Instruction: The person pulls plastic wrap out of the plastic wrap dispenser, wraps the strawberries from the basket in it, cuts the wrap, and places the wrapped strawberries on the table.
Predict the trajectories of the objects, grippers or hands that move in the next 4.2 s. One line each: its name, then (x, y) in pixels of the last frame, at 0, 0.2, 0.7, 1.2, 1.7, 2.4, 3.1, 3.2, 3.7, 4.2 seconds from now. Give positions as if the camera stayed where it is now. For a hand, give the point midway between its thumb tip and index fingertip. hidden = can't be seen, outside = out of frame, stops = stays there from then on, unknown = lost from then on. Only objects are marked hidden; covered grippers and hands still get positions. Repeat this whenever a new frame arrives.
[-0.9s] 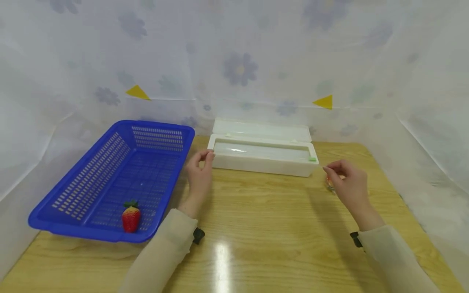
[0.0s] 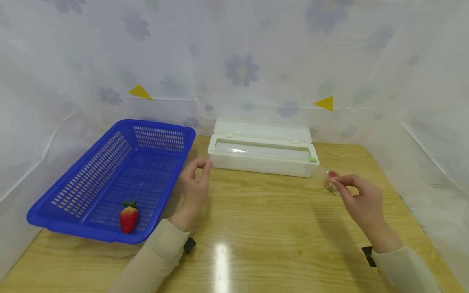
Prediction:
sheet of clear plastic wrap: (269, 164) (268, 166) (268, 173) (270, 167) (269, 173) (269, 181) (264, 192) (264, 193) (263, 193) (260, 195)
left hand: (212, 164) (211, 168) (211, 179) (209, 169) (208, 177) (205, 190) (221, 215) (220, 220) (220, 223) (217, 233)
right hand: (337, 182) (337, 185) (334, 198) (345, 186) (346, 197) (346, 213) (317, 232) (314, 233) (314, 241) (313, 242)

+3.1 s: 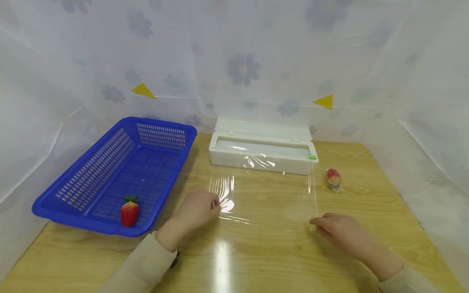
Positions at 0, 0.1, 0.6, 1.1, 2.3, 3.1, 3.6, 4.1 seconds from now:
red strawberry with green leaves: (130, 212) (130, 212) (130, 212) (130, 212) (130, 212) (136, 219) (137, 218) (163, 136)
left hand: (220, 210) (219, 215) (219, 218) (216, 228) (138, 195) (128, 219) (142, 216) (164, 141)
right hand: (315, 228) (313, 230) (313, 237) stops

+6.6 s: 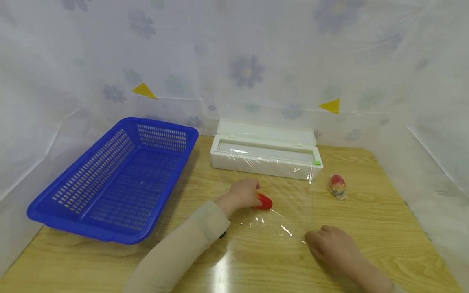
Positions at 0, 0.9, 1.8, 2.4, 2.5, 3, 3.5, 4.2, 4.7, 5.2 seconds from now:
sheet of clear plastic wrap: (265, 195) (267, 191) (268, 185) stops
left hand: (262, 198) (230, 214) (233, 193) (235, 187) (234, 185) (237, 182) (235, 185) (234, 191) (233, 190) (231, 186)
right hand: (312, 244) (314, 233) (310, 216) (310, 206) (309, 205) (308, 203) (306, 204) (310, 204) (318, 203) (303, 201)

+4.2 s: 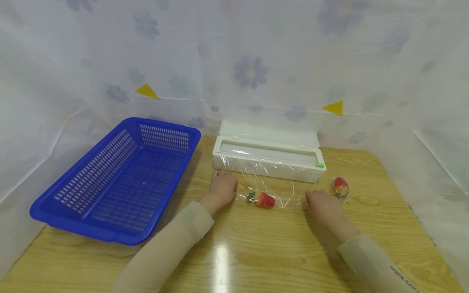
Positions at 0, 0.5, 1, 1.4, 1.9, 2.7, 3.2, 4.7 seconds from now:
red strawberry with green leaves: (264, 199) (264, 199) (264, 199) (260, 198) (261, 199) (263, 197) (263, 197) (262, 186)
sheet of clear plastic wrap: (270, 186) (271, 187) (268, 186) (265, 185) (265, 184) (264, 182) (264, 181) (264, 177)
left hand: (236, 193) (235, 191) (233, 187) (232, 186) (249, 191) (249, 198) (247, 192) (248, 182)
right hand: (312, 206) (321, 206) (305, 204) (294, 204) (280, 203) (275, 205) (275, 202) (275, 184)

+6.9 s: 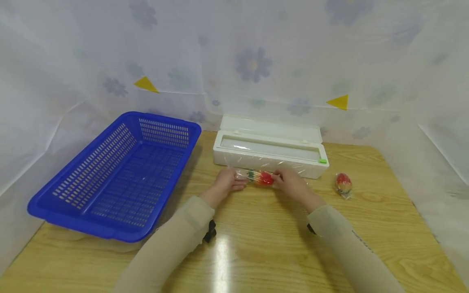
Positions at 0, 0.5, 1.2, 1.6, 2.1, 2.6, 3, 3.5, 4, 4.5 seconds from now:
left hand: (242, 174) (243, 173) (233, 166) (237, 171) (235, 173) (225, 171) (223, 158) stops
right hand: (275, 178) (291, 178) (279, 178) (278, 177) (280, 183) (281, 184) (280, 182) (281, 181) (278, 181) (315, 162)

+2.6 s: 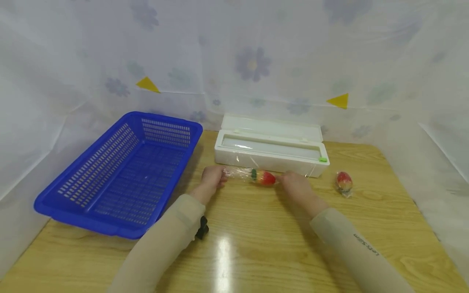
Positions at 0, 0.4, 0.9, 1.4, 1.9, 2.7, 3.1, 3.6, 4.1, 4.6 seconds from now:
left hand: (227, 170) (225, 157) stops
right hand: (282, 182) (281, 181) (282, 180) (279, 179) (315, 161) (325, 163) stops

